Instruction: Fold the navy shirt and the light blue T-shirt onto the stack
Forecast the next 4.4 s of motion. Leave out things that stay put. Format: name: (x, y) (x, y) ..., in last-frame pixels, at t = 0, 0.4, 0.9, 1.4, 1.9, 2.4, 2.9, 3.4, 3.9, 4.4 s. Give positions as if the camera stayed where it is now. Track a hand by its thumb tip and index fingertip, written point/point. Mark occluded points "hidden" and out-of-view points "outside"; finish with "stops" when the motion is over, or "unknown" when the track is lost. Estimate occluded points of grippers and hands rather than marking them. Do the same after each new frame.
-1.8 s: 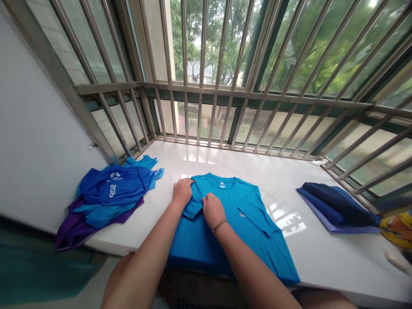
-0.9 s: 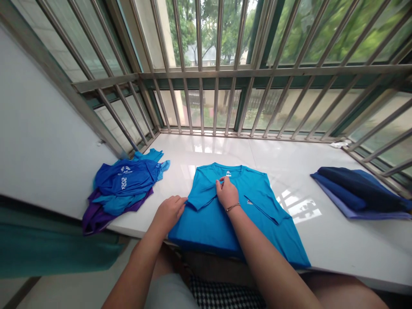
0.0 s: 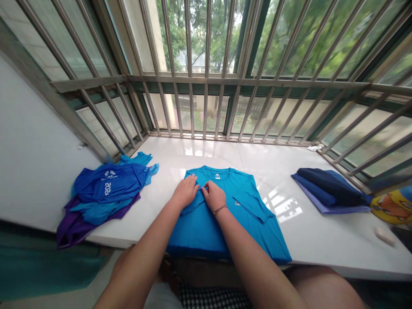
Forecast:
light blue T-shirt: (227, 210) (225, 209) (218, 211) (217, 211) (221, 213) (219, 228) (217, 225) (218, 225) (218, 214) (218, 215)
left hand: (196, 186)/(196, 178) (195, 182)/(191, 171) (187, 172)/(185, 170) (192, 174)/(184, 175) (182, 187)/(175, 188) (174, 198)/(170, 201) (181, 193)/(180, 193) (183, 195)/(180, 193) (190, 173)/(186, 174) (191, 197)/(193, 198)
right hand: (202, 187)/(205, 187) (203, 187)/(204, 187) (252, 175)/(252, 175) (250, 176)/(251, 179) (266, 192)/(267, 193) (268, 209)/(267, 208) (255, 197)/(253, 195) (254, 197)/(253, 195) (251, 180)/(251, 178) (238, 207)/(238, 205)

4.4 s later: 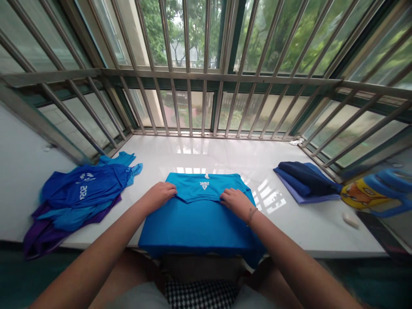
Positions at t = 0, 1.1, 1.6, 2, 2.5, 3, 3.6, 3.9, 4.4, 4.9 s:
light blue T-shirt: (202, 213) (204, 213) (204, 223) (203, 226) (207, 216) (209, 208) (210, 220) (210, 222) (209, 214) (209, 200)
left hand: (175, 197)/(178, 197) (176, 174)/(174, 173) (158, 206)/(161, 205) (155, 245)/(161, 230) (168, 220)/(170, 208) (170, 213)/(173, 200) (141, 257)/(154, 251) (135, 263)/(146, 255) (137, 238)/(140, 231) (165, 184)/(164, 184)
right hand: (222, 203)/(223, 201) (234, 175)/(233, 173) (251, 210)/(246, 208) (251, 239)/(243, 233) (251, 214)/(241, 208) (248, 209)/(243, 200) (280, 253)/(267, 247) (288, 261)/(275, 255) (288, 239)/(283, 234) (257, 188)/(259, 192)

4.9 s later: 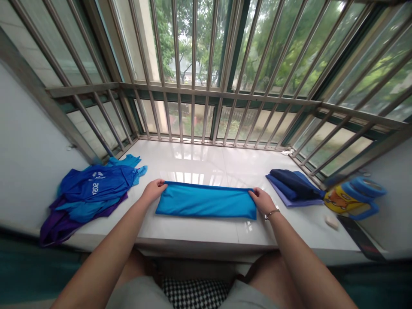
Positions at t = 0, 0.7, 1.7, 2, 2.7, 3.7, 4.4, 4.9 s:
light blue T-shirt: (207, 201) (207, 203) (207, 212) (208, 211) (224, 213) (204, 214) (202, 224) (253, 192)
left hand: (168, 185)/(166, 185) (170, 189)/(166, 188) (177, 206)/(178, 199) (183, 199)/(181, 189) (161, 199)/(160, 194) stops
right hand: (250, 191)/(252, 195) (245, 195)/(244, 194) (238, 210)/(236, 199) (233, 200)/(238, 191) (265, 216)/(273, 221) (177, 221)/(174, 221) (179, 239)/(173, 230) (272, 166)/(271, 173)

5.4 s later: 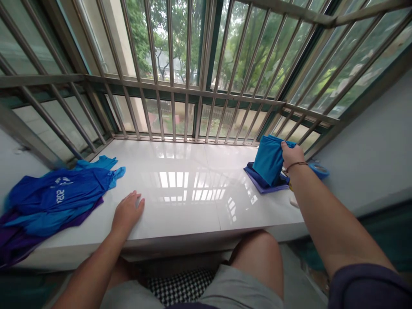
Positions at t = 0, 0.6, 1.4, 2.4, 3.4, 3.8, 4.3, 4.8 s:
light blue T-shirt: (231, 182) (232, 183) (215, 214) hidden (268, 169) stops
navy blue printed shirt: (63, 192) (63, 192) (63, 192) (63, 192) (63, 192) (61, 190) (168, 200) (194, 205)
left hand: (142, 199)/(140, 195) (193, 205)/(187, 183) (224, 261)/(228, 223) (191, 219)/(192, 205) (154, 202)/(158, 197) (91, 186)/(91, 189) (185, 229)/(190, 222) (178, 228)/(180, 218)

